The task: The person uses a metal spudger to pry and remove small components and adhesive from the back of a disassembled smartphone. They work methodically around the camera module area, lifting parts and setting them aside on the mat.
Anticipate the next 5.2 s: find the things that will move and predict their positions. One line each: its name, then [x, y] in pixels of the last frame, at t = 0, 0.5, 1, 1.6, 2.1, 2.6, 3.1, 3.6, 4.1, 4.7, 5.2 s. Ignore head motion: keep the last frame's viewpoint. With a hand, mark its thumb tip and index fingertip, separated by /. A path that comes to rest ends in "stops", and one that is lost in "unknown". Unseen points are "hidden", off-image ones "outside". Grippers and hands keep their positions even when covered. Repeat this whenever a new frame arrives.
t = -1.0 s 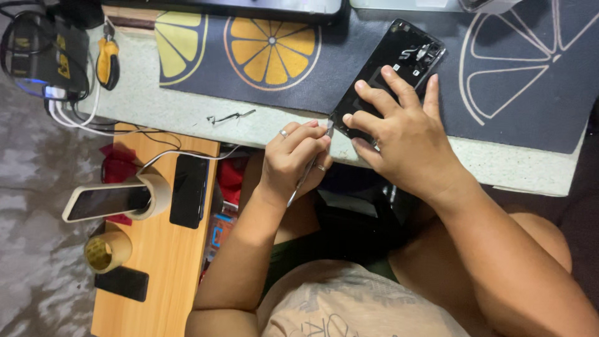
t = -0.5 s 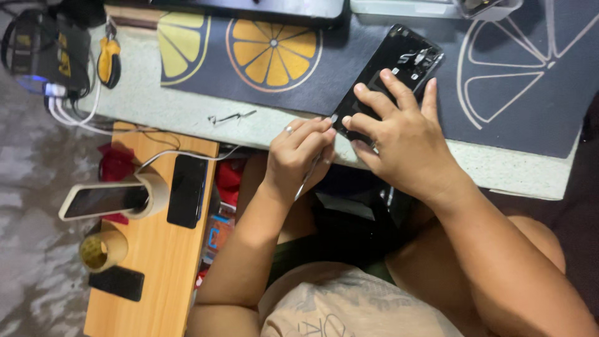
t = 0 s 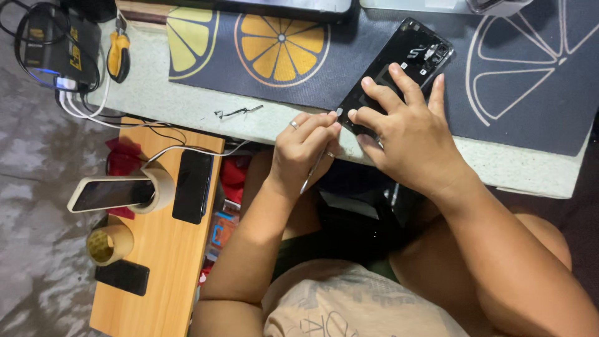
black disassembled smartphone: [395, 80] [395, 78] [403, 74] [418, 68] [421, 66] [417, 68] [403, 75] [383, 89] [364, 112] stops
metal spudger: [319, 154] [318, 153] [286, 136] [338, 88] [349, 77] [351, 81] [335, 87] [317, 81] [281, 79] [271, 90] [253, 97]
thin black adhesive strip: hidden hidden hidden hidden hidden hidden hidden [340, 79] [319, 77] [316, 69] hidden
left hand: [337, 130]/[335, 128] [335, 132]/[335, 129] [321, 110]/[317, 101] [345, 92]/[349, 88] [350, 84]/[356, 81] [358, 88]/[358, 84] [337, 83]/[341, 79] [316, 87]/[322, 73] [291, 72]/[289, 68] [281, 68]/[278, 79] [263, 71]/[265, 89]
right hand: [361, 142]/[355, 118] [361, 142]/[355, 119] [364, 135]/[361, 108] [370, 123]/[371, 93] [370, 123]/[371, 92] [369, 126]/[368, 93] [357, 134]/[357, 106] [351, 149]/[347, 121] [353, 164]/[346, 149] [347, 158]/[332, 116] [347, 158]/[341, 119]

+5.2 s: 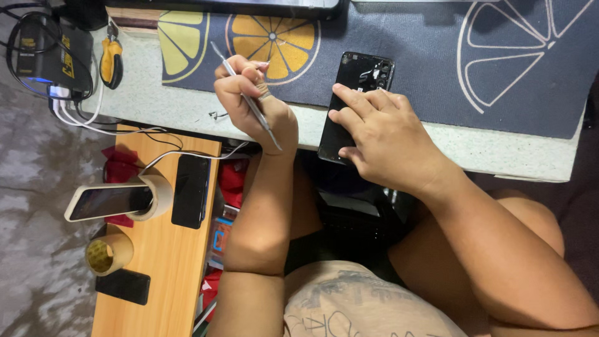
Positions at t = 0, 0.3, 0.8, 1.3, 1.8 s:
metal spudger: [246, 96] [228, 105] [208, 110] [211, 104] [204, 100]
left hand: [256, 71]/[258, 88] [247, 78]/[237, 93] [224, 100]/[212, 105] [214, 94]/[216, 93] [200, 102]/[206, 89]
right hand: [344, 155]/[335, 116] [346, 154]/[331, 123] [346, 153]/[329, 131] [347, 155]/[336, 128] [347, 155]/[337, 127]

